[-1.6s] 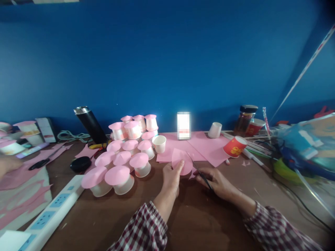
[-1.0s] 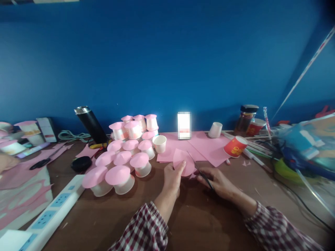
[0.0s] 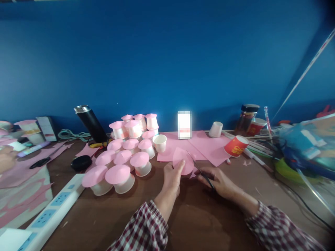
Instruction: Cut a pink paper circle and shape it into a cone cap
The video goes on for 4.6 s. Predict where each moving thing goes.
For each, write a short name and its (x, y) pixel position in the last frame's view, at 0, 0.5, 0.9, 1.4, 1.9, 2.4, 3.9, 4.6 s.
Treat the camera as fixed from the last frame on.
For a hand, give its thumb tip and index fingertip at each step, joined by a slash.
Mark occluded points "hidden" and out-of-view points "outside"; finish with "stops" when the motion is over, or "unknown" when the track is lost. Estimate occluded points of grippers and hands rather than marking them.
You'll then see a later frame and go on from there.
black-handled scissors: (203, 175) (203, 175) (203, 174) (204, 174) (204, 174) (204, 175) (206, 163) (210, 161)
left hand: (184, 160)/(185, 162) (185, 160)/(185, 161) (186, 160)/(187, 162) (186, 160)/(187, 162) (186, 160)/(187, 161) (185, 160)/(186, 161) (189, 162)/(188, 160) (185, 158)/(184, 155)
right hand: (197, 179)/(194, 177) (198, 178)/(195, 178) (198, 178)/(194, 175) (198, 177)/(196, 178) (199, 178)/(197, 179) (199, 178)/(198, 181) (201, 168)/(209, 169) (205, 161)/(211, 161)

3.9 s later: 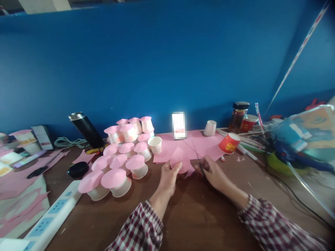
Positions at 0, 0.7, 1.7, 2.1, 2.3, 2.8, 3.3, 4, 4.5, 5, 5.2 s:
black-handled scissors: (199, 162) (203, 160) (197, 158) (197, 158) (196, 159) (197, 162) (196, 165) (192, 167) (193, 169) stops
right hand: (195, 167)/(202, 168) (199, 161)/(205, 160) (198, 164)/(197, 157) (198, 166)/(196, 158) (197, 166)/(195, 159) (193, 166)/(193, 160) (191, 170)/(190, 164) (189, 174)/(186, 167) stops

